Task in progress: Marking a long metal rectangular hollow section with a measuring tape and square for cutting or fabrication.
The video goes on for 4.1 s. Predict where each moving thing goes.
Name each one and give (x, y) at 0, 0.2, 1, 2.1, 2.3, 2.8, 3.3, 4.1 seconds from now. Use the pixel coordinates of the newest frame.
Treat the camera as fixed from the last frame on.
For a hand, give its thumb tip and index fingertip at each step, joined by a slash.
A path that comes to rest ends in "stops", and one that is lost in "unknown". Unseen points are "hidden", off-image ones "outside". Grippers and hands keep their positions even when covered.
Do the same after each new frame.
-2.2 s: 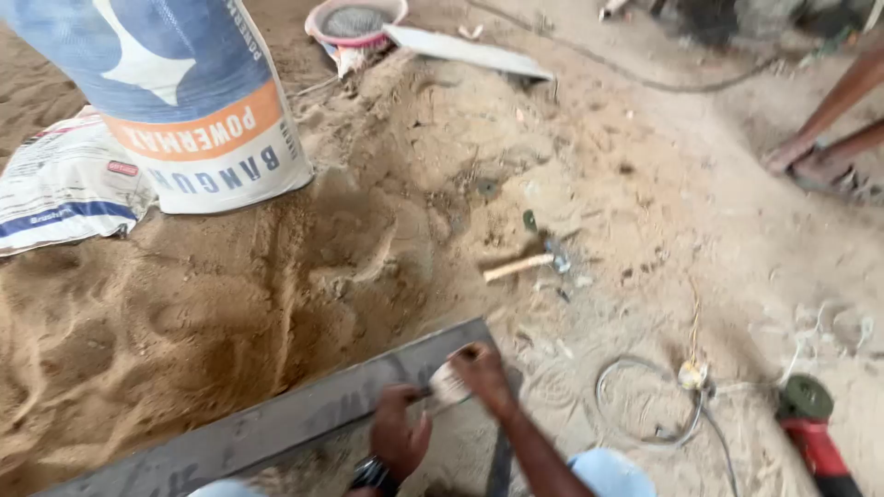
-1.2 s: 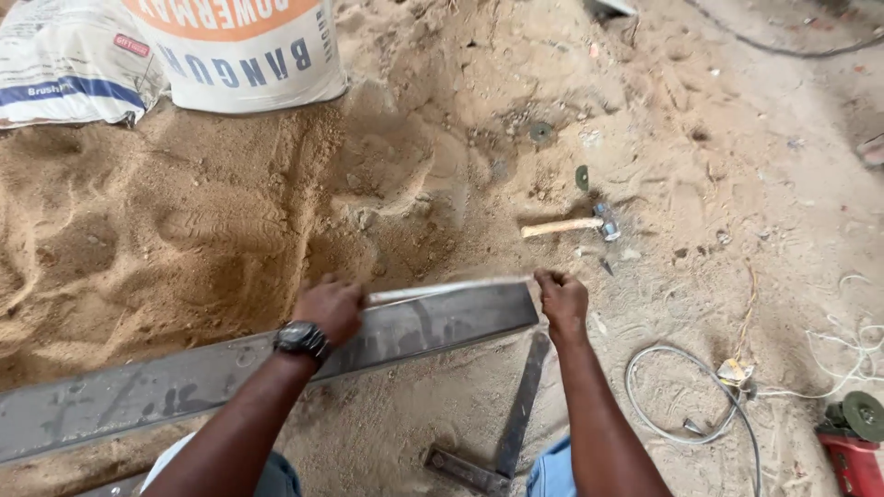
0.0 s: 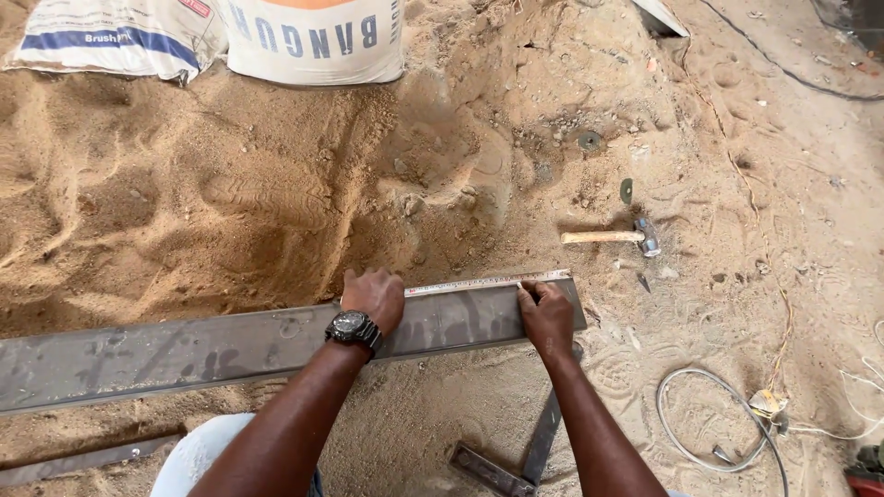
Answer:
silver measuring tape: (399, 293) (398, 292) (397, 290) (396, 290) (396, 290) (394, 291) (395, 293) (487, 341)
small white chalk piece: (521, 284) (548, 281) (519, 282) (555, 282) (562, 282) (553, 281) (552, 283) hidden
left hand: (394, 291)/(390, 298) (394, 304)/(387, 298) (390, 290)/(388, 298) (389, 291)/(386, 299) (388, 288)/(385, 299) (386, 289)/(386, 296) (386, 292)/(383, 298) (507, 379)/(500, 306)
right hand: (523, 292)/(527, 285) (538, 283)/(535, 270) (524, 289)/(529, 284) (560, 278)/(561, 276) (569, 288)/(569, 282) (555, 286)/(559, 279) (555, 286)/(557, 280) (579, 381)/(584, 395)

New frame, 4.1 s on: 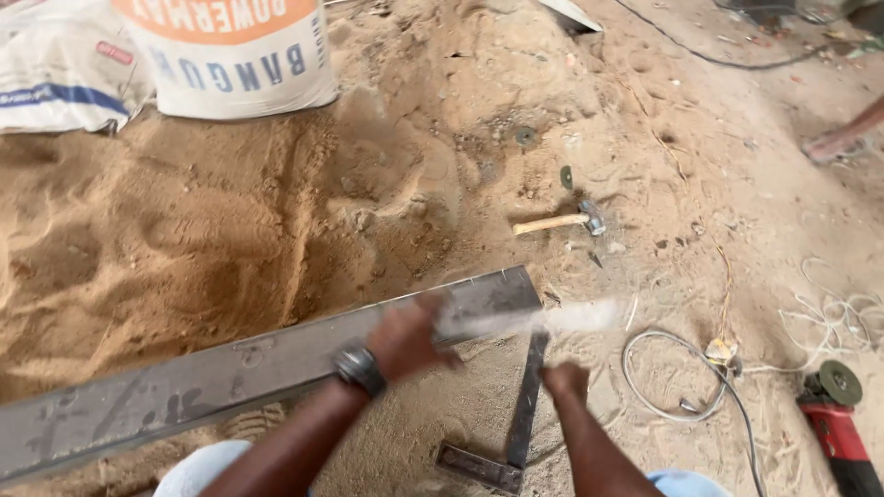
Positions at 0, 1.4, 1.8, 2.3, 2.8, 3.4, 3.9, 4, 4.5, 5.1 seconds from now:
silver measuring tape: (445, 329) (449, 334) (361, 291) (369, 289) (374, 290) (370, 292) (370, 292) (370, 292) (370, 293) (443, 321)
small white chalk piece: hidden hidden hidden hidden (573, 210) (458, 279) (448, 281) (448, 281) (450, 285) (581, 258)
left hand: (466, 361)/(454, 295) (470, 360)/(445, 300) (360, 288)/(359, 289) (363, 289)/(355, 303) (365, 285)/(363, 298) (362, 289)/(355, 301) (365, 289)/(357, 302) (366, 293)/(358, 301) (366, 295)/(358, 304) (460, 337)/(454, 303)
right hand: (549, 364)/(555, 376) (454, 321)/(452, 322) (499, 260)/(501, 257) (499, 252)/(497, 249) (571, 216)/(572, 197) (461, 284)/(465, 278) (452, 284)/(455, 279) (452, 285)/(456, 279) (450, 287)/(455, 281) (580, 260)/(583, 257)

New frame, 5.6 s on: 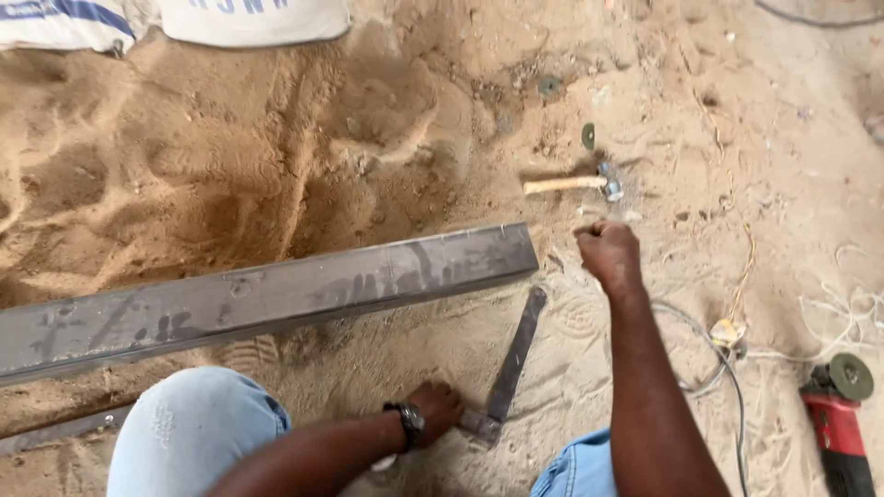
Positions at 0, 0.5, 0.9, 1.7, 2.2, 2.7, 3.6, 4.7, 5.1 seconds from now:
dark metal try square: (511, 370) (520, 371) (564, 355) (451, 247) (436, 253) (434, 254) (433, 250) (423, 243) (417, 243)
small white chalk piece: hidden hidden hidden hidden hidden hidden (489, 284) (447, 242) (471, 258)
left hand: (446, 422)/(451, 413) (457, 423)/(460, 413) (498, 421)/(516, 399) (408, 327)/(416, 295) (402, 328)/(410, 295) (396, 324)/(409, 293) (402, 323)/(411, 293) stops
right hand: (581, 239)/(576, 236) (586, 234)/(583, 231) (661, 228)/(658, 221) (459, 308)/(458, 313) (453, 313)/(452, 314) (456, 313)/(455, 315) (494, 285)/(490, 274) (449, 245)/(452, 240) (482, 314)/(483, 317)

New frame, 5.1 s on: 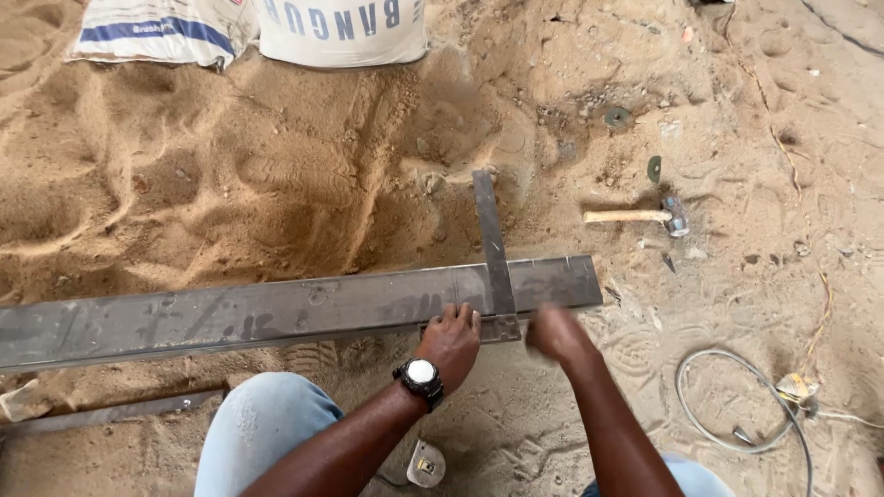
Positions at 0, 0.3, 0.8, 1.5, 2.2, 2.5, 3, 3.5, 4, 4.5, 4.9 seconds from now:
dark metal try square: (497, 268) (498, 271) (499, 274) (499, 276) (498, 275) (510, 271) (522, 271) stops
small white chalk piece: (534, 284) (554, 300) (507, 266) (552, 286) (605, 310) (602, 312) (574, 295) (541, 264) (533, 261) (532, 262) (533, 274)
left hand: (464, 337)/(468, 313) (463, 340)/(466, 316) (461, 341)/(466, 320) (462, 341)/(469, 319) (456, 340)/(466, 314) (468, 338)/(483, 312) (480, 339)/(489, 315) stops
right hand: (538, 341)/(538, 344) (559, 304)/(560, 305) (510, 269)/(514, 263) (587, 338)/(581, 333) (614, 317)/(612, 308) (612, 318)/(610, 309) (582, 301)/(580, 296) (546, 271)/(548, 266) (537, 270)/(543, 263) (537, 269)/(541, 263) (540, 282)/(539, 278)

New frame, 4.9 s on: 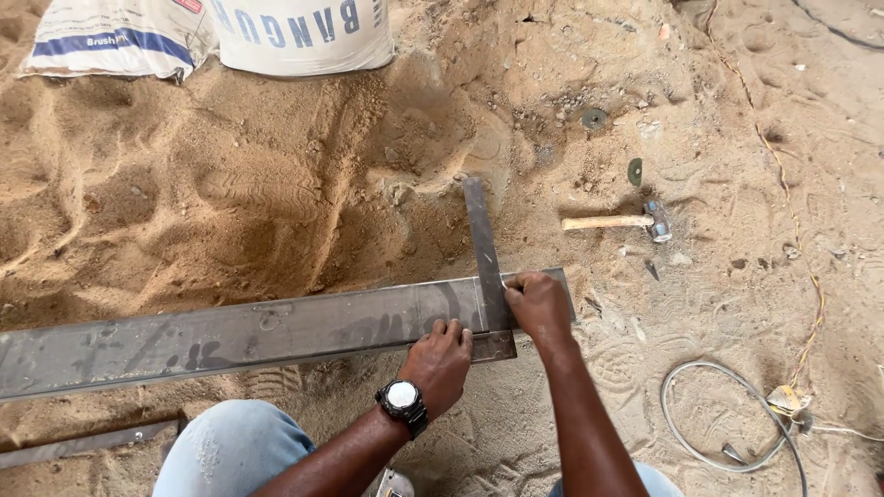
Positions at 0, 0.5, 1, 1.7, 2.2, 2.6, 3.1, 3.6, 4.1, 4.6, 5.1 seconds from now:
dark metal try square: (490, 280) (495, 275) (495, 280) hidden hidden (509, 267) (513, 279) (516, 280) stops
small white chalk piece: (506, 286) (539, 283) (576, 280) (568, 249) (593, 247) (614, 245) (641, 242) (640, 237) (636, 232) (556, 260) (549, 251)
left hand: (447, 360)/(459, 327) (456, 354)/(467, 324) (446, 361)/(465, 329) (449, 306)/(451, 284) (468, 249)/(468, 239) (481, 314)/(482, 301) (485, 316)/(490, 287) (488, 318)/(497, 276) (492, 318)/(497, 278) stops
right hand: (512, 294)/(511, 290) (564, 334)/(563, 330) (585, 283)/(580, 276) (573, 254)/(562, 269) unknown

